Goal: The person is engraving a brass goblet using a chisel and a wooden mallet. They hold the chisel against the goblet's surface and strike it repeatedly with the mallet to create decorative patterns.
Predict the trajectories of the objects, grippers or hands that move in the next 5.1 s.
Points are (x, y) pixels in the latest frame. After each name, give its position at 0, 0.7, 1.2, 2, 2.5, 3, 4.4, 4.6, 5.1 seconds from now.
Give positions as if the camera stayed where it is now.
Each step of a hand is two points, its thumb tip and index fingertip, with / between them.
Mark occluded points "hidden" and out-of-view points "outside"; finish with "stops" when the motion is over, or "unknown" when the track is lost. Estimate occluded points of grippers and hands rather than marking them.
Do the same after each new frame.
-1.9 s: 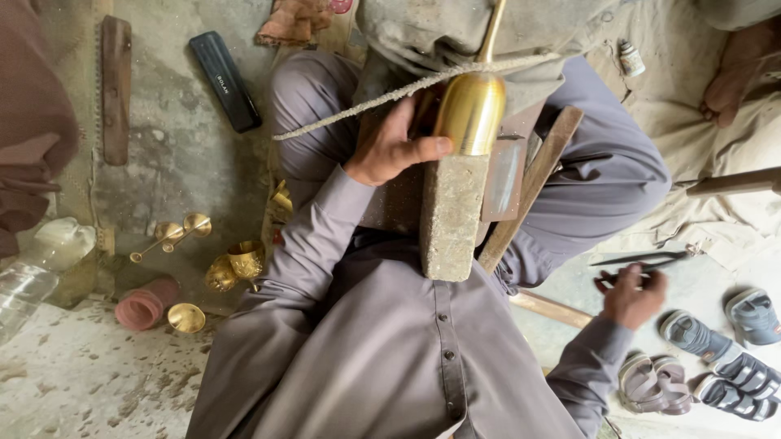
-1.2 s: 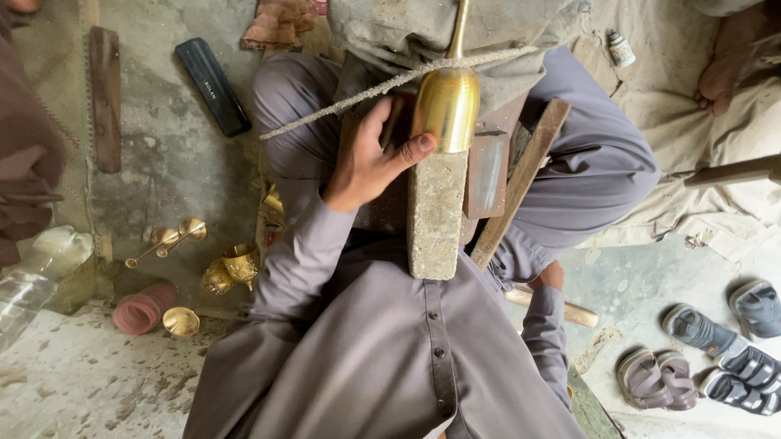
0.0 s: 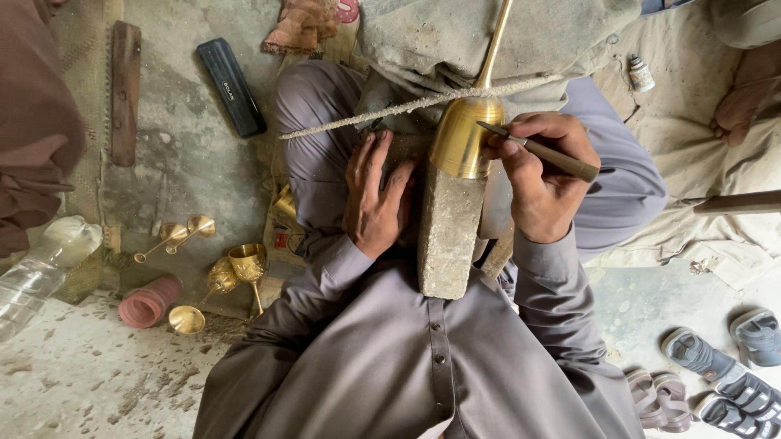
plain brass goblet: (467, 134) (467, 134) (467, 134) (462, 133) (451, 133) (451, 135) (453, 131) stops
metal engraving chisel: (539, 150) (538, 149) (533, 161) (543, 149) (530, 112) (527, 100) (542, 125) (544, 130) (550, 136)
left hand: (400, 178)/(408, 161) (398, 180)/(409, 158) (399, 178)/(409, 159) (443, 185)/(413, 138) (437, 168)/(434, 123) (436, 188)/(432, 123) (435, 185)/(434, 123) stops
right hand: (514, 144)/(521, 132) (515, 136)/(517, 137) (510, 152)/(512, 149) (508, 140)/(517, 133) (490, 121)/(493, 117) (479, 109)/(491, 112) (497, 125)/(511, 129) (500, 125)/(511, 131) (510, 132)/(518, 137)

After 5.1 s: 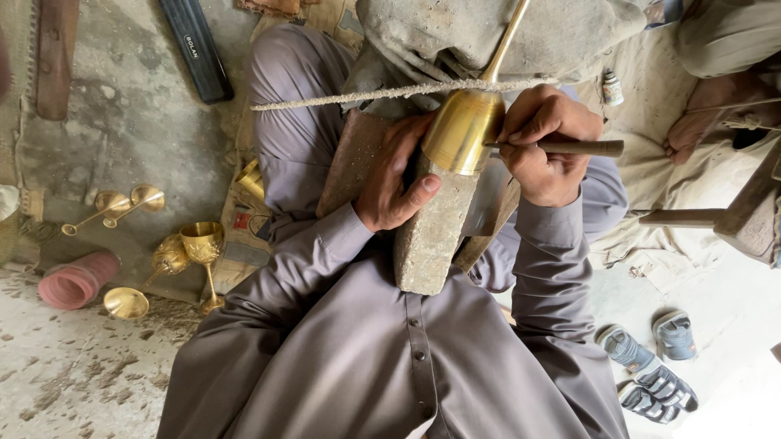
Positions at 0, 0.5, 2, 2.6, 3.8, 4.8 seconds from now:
plain brass goblet: (464, 128) (467, 127) (464, 123) (480, 133) (485, 128) (478, 131)
metal engraving chisel: (554, 146) (552, 157) (578, 226) (574, 194) (553, 170) (534, 195)
left hand: (434, 183)/(436, 113) (435, 180)/(434, 112) (467, 175)/(423, 104) (488, 175)/(440, 108) (467, 187)/(439, 115) (459, 190)/(436, 116)
right hand: (514, 136)/(522, 143) (509, 153)/(526, 154) (557, 212)/(565, 209) (552, 178)/(558, 165) (533, 141)/(539, 147) (516, 162)/(525, 169)

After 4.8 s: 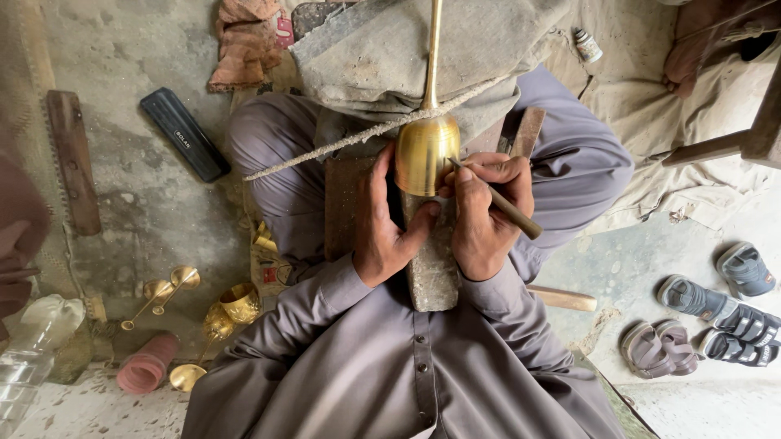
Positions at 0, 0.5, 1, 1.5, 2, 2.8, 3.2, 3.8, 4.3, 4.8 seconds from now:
metal engraving chisel: (495, 199) (489, 203) (485, 207) (482, 228) (537, 255) (609, 290) (446, 265) (373, 114) (380, 117) (385, 114)
flat wooden mallet stick: (527, 134) (527, 134) (527, 134) (527, 134) (527, 134) (527, 134) (527, 134) (585, 173) outside outside
left hand: (432, 207)/(388, 147) (434, 208)/(388, 147) (434, 208)/(388, 147) (437, 206)/(388, 146) (442, 178)/(399, 127) (415, 176)/(411, 148) (472, 286)/(482, 267) (399, 125)/(371, 91) (410, 131)/(386, 107) (414, 129)/(391, 114)
right hand: (468, 172)/(480, 176) (464, 174)/(477, 177) (454, 184)/(468, 185) (424, 215)/(429, 214) outside (558, 293)/(548, 289) (464, 281)/(482, 261) (550, 207)/(568, 183) (664, 31)/outside outside

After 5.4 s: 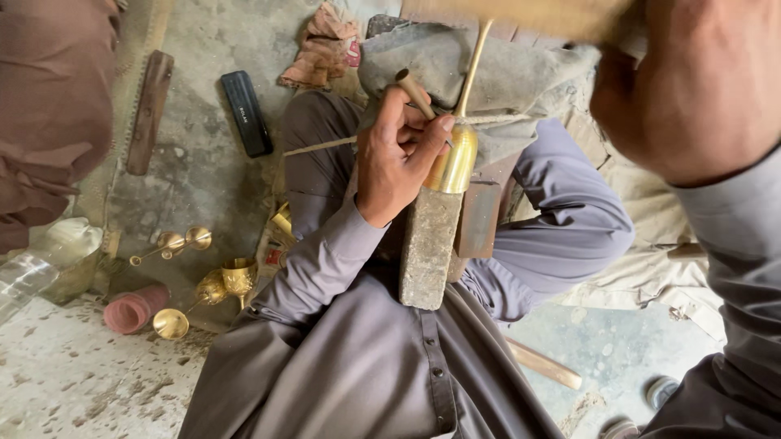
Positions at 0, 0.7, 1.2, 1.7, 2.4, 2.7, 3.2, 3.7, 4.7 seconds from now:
plain brass goblet: (453, 156) (453, 156) (453, 156) (453, 156) (453, 156) (453, 156) (453, 156) (454, 155) (467, 169)
metal engraving chisel: (423, 105) (428, 107) (436, 115) (445, 122) (460, 121) (472, 134) (490, 125) (404, 122) (463, 103)
flat wooden mallet stick: (549, 17) (542, 36) (545, 53) (566, 75) (594, 77) (600, 109) (628, 128) (531, 154) (580, 240)
left hand: (448, 120)/(428, 112) (454, 123)/(428, 126) (459, 129)/(437, 129) (465, 132)/(441, 132) (475, 140)/(457, 126) (484, 145)/(469, 129) (488, 140)/(477, 123) (423, 139)/(410, 121) (478, 126)/(460, 108)
right hand: (657, 51)/outside (695, 55)/(660, 3) (682, 80)/(666, 14) (698, 109)/(681, 63) (722, 142)/(703, 102) (724, 151)/(702, 119) (712, 185)/(701, 163) (451, 187)/(498, 165) (540, 235)/(555, 232)

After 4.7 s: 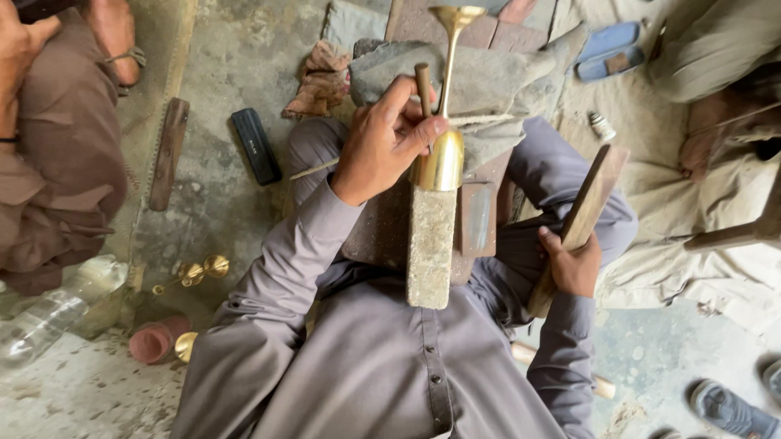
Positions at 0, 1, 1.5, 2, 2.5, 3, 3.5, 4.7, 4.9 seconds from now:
metal engraving chisel: (425, 102) (509, 116) (509, 114) (497, 119) (485, 118) (463, 117) (462, 121) (445, 136) (431, 139)
flat wooden mallet stick: (580, 227) (605, 142) (610, 148) (651, 137) (660, 130) (642, 121) (618, 135) (603, 134) (547, 139)
left hand: (440, 121)/(425, 108) (497, 138)/(505, 104) (492, 137)/(507, 103) (484, 138)/(496, 107) (478, 143)/(485, 106) (462, 145)/(464, 110) (457, 148)/(462, 116) (442, 152)/(453, 122) (438, 156)/(441, 131)
right hand: (543, 229)/(561, 225) (615, 210)/(647, 176) (603, 213)/(629, 187) (605, 215)/(643, 185) (616, 206)/(657, 170) (649, 194)/(677, 165) (643, 228)/(671, 189) (624, 183)/(665, 140) (639, 176)/(641, 114)

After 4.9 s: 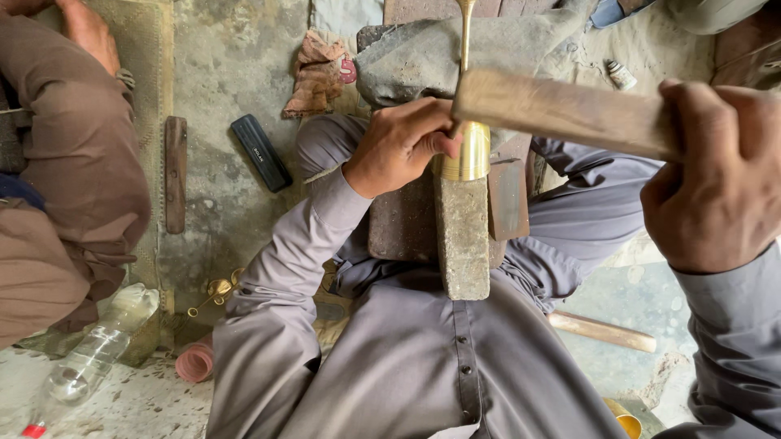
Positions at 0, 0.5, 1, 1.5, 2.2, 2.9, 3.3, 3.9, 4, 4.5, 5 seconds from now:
plain brass goblet: (466, 149) (466, 149) (466, 149) (450, 145) (474, 157) stops
metal engraving chisel: (455, 129) (430, 120) (424, 129) (410, 152) (429, 128) (445, 123) (468, 117) (480, 127) (485, 117) (503, 116) (434, 85)
flat wooden mallet stick: (586, 116) (545, 68) (512, 80) (515, 103) (650, 68) (597, 48) (610, 46) (611, 87) (725, 52) (730, 57) (645, 91)
left hand: (464, 146)/(465, 119) (446, 141)/(436, 121) (437, 135)/(424, 121) (428, 161)/(411, 149) (458, 134)/(435, 122) (468, 135)/(451, 119) (486, 134)/(470, 110) (496, 135)/(485, 101) (497, 137)/(483, 103) (509, 142)/(496, 112) (458, 101)/(443, 86)
right hand: (693, 146)/(701, 80) (664, 97)/(656, 56) (647, 89)/(622, 67) (461, 166)/(482, 120) (613, 123)/(653, 82) (672, 64)/(653, 33) (701, 41)/(677, 33) (708, 81)/(693, 59) (665, 99)/(688, 46) (692, 112)/(688, 85) (667, 150)/(682, 127)

